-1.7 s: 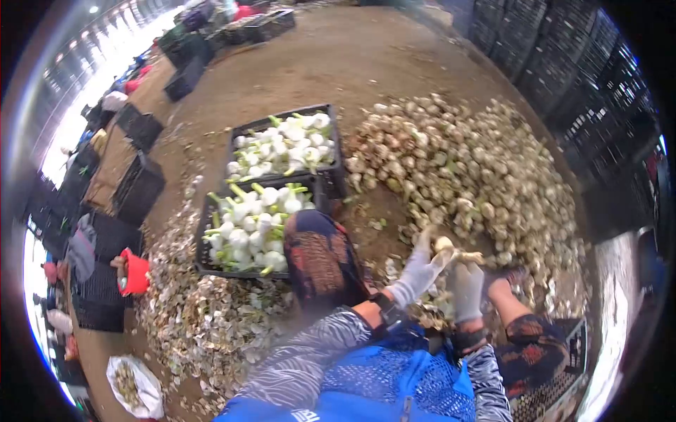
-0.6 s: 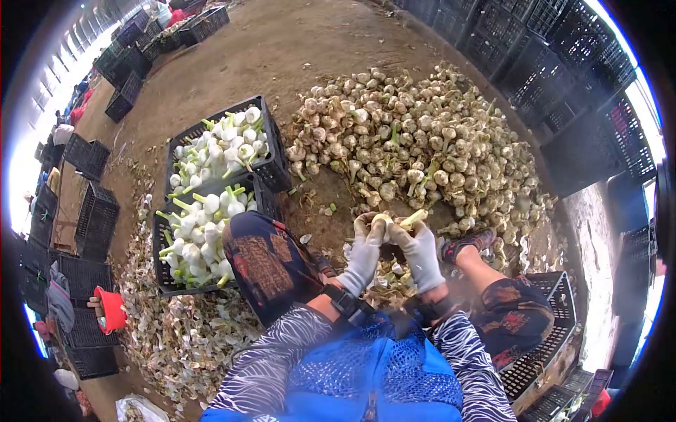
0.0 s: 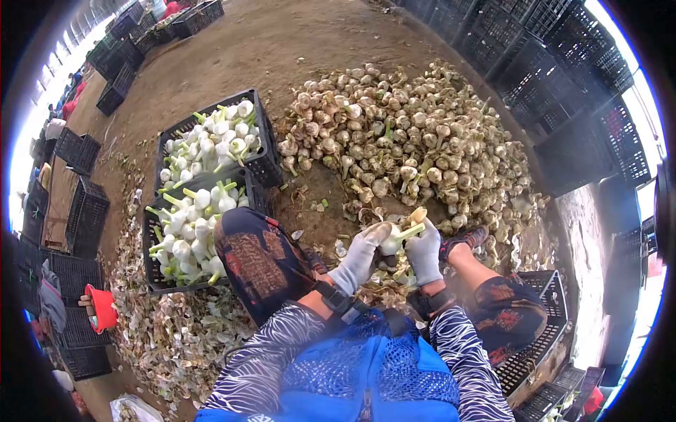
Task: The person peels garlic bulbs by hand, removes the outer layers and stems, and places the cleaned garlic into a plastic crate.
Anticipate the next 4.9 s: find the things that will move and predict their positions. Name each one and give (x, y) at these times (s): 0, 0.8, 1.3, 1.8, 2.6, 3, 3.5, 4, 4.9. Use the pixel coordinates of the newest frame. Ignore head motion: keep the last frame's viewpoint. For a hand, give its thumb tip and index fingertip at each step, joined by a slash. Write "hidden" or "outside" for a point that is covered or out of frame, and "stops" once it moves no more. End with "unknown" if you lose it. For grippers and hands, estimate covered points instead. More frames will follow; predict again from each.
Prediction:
garlic bulb with long green stem: (389, 241) (389, 252) (378, 231) (378, 231) (382, 230) (384, 234) (378, 237) (362, 241) (226, 202)
left hand: (383, 224)/(393, 226) (378, 225)/(402, 238) (375, 221)/(381, 215) (368, 219)/(386, 217) (382, 227)/(382, 212) (383, 230)/(381, 216) (388, 238)/(383, 218) (368, 217)/(391, 221) (223, 175)/(237, 157)
right hand: (410, 236)/(406, 223) (422, 239)/(415, 232) (391, 245)/(395, 243) (433, 228)/(436, 224) (409, 234)/(408, 228) (413, 228)/(414, 222) (405, 235)/(408, 229) (410, 239)/(413, 229) (378, 214)/(363, 225)

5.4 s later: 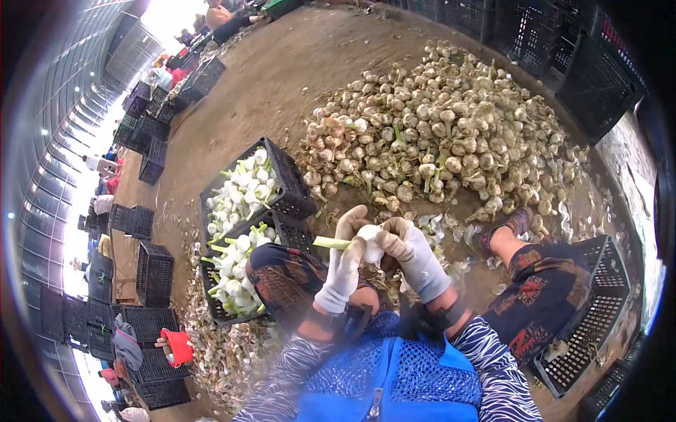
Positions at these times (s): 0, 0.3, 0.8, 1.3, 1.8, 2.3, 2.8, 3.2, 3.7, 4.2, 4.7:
garlic bulb with long green stem: (369, 244) (365, 246) (351, 249) (209, 271) stops
garlic bulb with green stem: hidden hidden hidden hidden (462, 212) (374, 226) (367, 233) (378, 238) (382, 235) (394, 247) (400, 264)
left hand: (357, 237)/(361, 211) (357, 244)/(375, 228) (311, 230)/(334, 219) (185, 262)/(171, 253) (362, 214)/(353, 201) (382, 239)/(367, 210) (374, 243)/(357, 222) (388, 250)/(376, 224) (369, 233)/(369, 219) (378, 235)/(388, 234) (394, 254)/(410, 251)
right hand: (380, 237)/(377, 236) (401, 240)/(392, 245) (408, 231)/(411, 228) (466, 222)/(471, 210) (458, 211)/(460, 208) (381, 209)/(377, 215) (389, 240)/(383, 230) (389, 226)/(387, 232) (400, 230)/(394, 230) (410, 235)/(409, 231) (440, 220)/(443, 213)

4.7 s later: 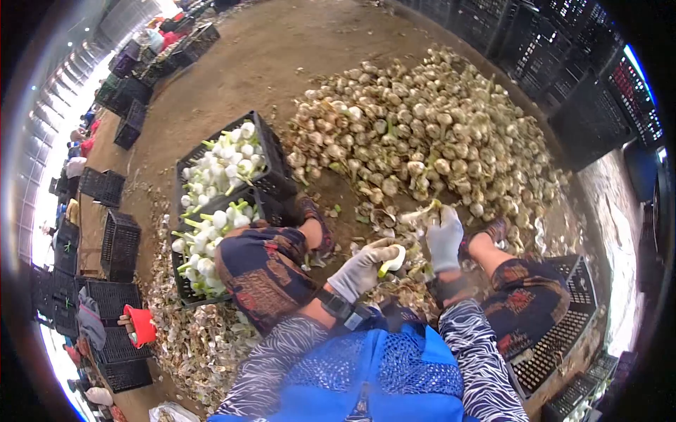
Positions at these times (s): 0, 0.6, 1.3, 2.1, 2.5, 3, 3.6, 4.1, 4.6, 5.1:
garlic bulb with green stem: (394, 256) (398, 237) (384, 231) (387, 232) (380, 238) (376, 236) (386, 234) (382, 245) (385, 255) (384, 254)
garlic bulb with green stem: hidden hidden hidden hidden hidden hidden (429, 205) (392, 226) stops
left hand: (390, 246)/(403, 245) (391, 222)/(397, 222) (371, 219)/(382, 214) (374, 227)/(383, 216) (369, 221)/(388, 222) (373, 219)/(382, 217) (387, 214)/(385, 207) (398, 234)/(390, 210) (388, 226)/(392, 220) (397, 233)/(391, 218)
right hand: (432, 218)/(435, 211) (412, 234)/(413, 216) (398, 237)/(395, 236) (404, 238)/(399, 239) (408, 237)/(407, 234) (402, 237)/(403, 233) (432, 201)/(432, 203) (404, 213)/(399, 216) (409, 224)/(410, 221) (409, 227)/(405, 225)

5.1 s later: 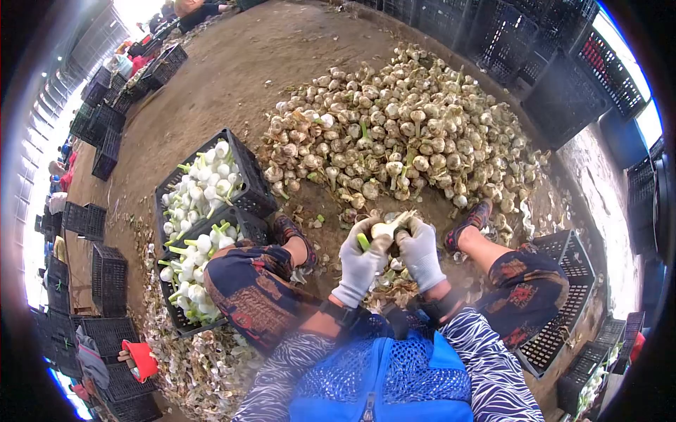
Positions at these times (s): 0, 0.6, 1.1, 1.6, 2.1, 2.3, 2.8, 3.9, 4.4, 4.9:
garlic bulb with green stem: (375, 258) (377, 261) (374, 264) (377, 274) (377, 258) (372, 254) (366, 243) (375, 260) stops
garlic bulb with green stem: (382, 233) (377, 229) (383, 237) (394, 253) (392, 219) (380, 228) (369, 224) (367, 243) stops
left hand: (385, 236)/(377, 221) (380, 230)/(377, 218) (366, 230)/(383, 228) (388, 245)/(398, 247) (374, 225)/(379, 218) (369, 224)/(376, 225) (357, 220)/(368, 217) (386, 233)/(367, 204) (383, 232)/(370, 208) (389, 232)/(366, 204)
right hand: (396, 229)/(392, 226) (393, 234)/(390, 227) (403, 235)/(398, 229) (419, 235)/(419, 207) (400, 232)/(398, 229) (386, 242)/(383, 238) (413, 217)/(420, 206) (389, 212)/(382, 211) (390, 212)/(385, 212) (393, 218)/(385, 214)

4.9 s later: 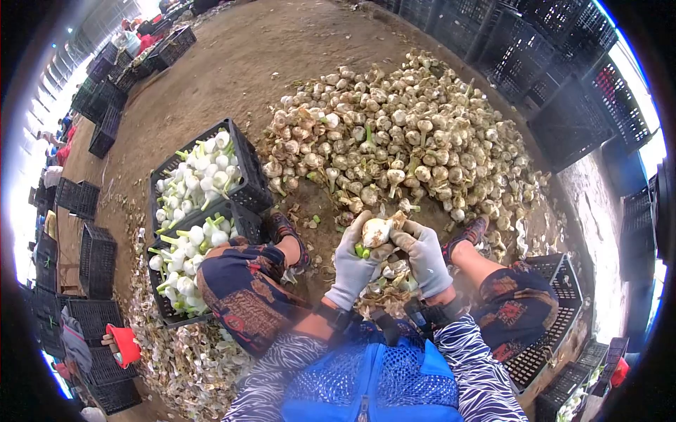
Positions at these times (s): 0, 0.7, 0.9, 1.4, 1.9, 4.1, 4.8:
garlic bulb with green stem: (374, 271) (375, 276) (366, 275) (367, 287) (367, 298) hidden hidden
garlic bulb with green stem: (369, 254) (381, 263) (385, 266) (393, 272) (400, 276) hidden hidden
garlic bulb: (376, 232) (375, 233) (381, 240) (384, 254) (394, 255) hidden hidden
left hand: (390, 245)/(369, 214) (372, 236)/(373, 224) (357, 230)/(379, 225) (389, 263)/(395, 249) (398, 277)/(401, 262) (166, 174)/(167, 176) (354, 207)/(348, 204)
right hand: (395, 232)/(387, 226) (393, 247)/(385, 240) (388, 269)/(377, 266) (423, 252)/(412, 246) (415, 253)/(406, 234) (374, 236)/(376, 233) (384, 238)/(382, 231)

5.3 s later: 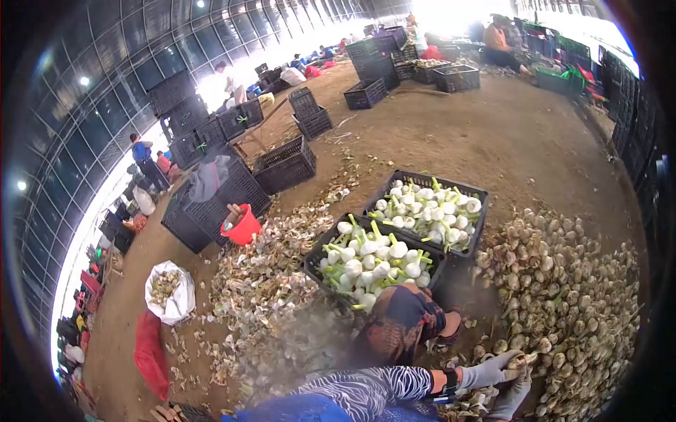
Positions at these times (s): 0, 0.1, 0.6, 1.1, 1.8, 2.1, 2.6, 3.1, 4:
garlic bulb with thick green stem: (518, 362) (514, 365) (525, 373) (520, 379) (502, 378) (497, 388) (483, 406) (504, 394) (497, 391)
left hand: (518, 366)/(523, 353) (516, 368)/(522, 351) (518, 385)/(533, 358) (505, 391)/(528, 370) (505, 358)/(511, 369) (510, 366)/(508, 386) (505, 387)/(494, 406) (510, 382)/(513, 388) (507, 372)/(516, 383)
right hand: (522, 366)/(515, 362) (524, 368)/(519, 360) (529, 382)/(523, 372) (518, 393)/(518, 383) (501, 398)/(504, 389) (509, 398)/(514, 387) (521, 396)/(530, 387) (506, 405)/(511, 398) (498, 409)/(507, 405)

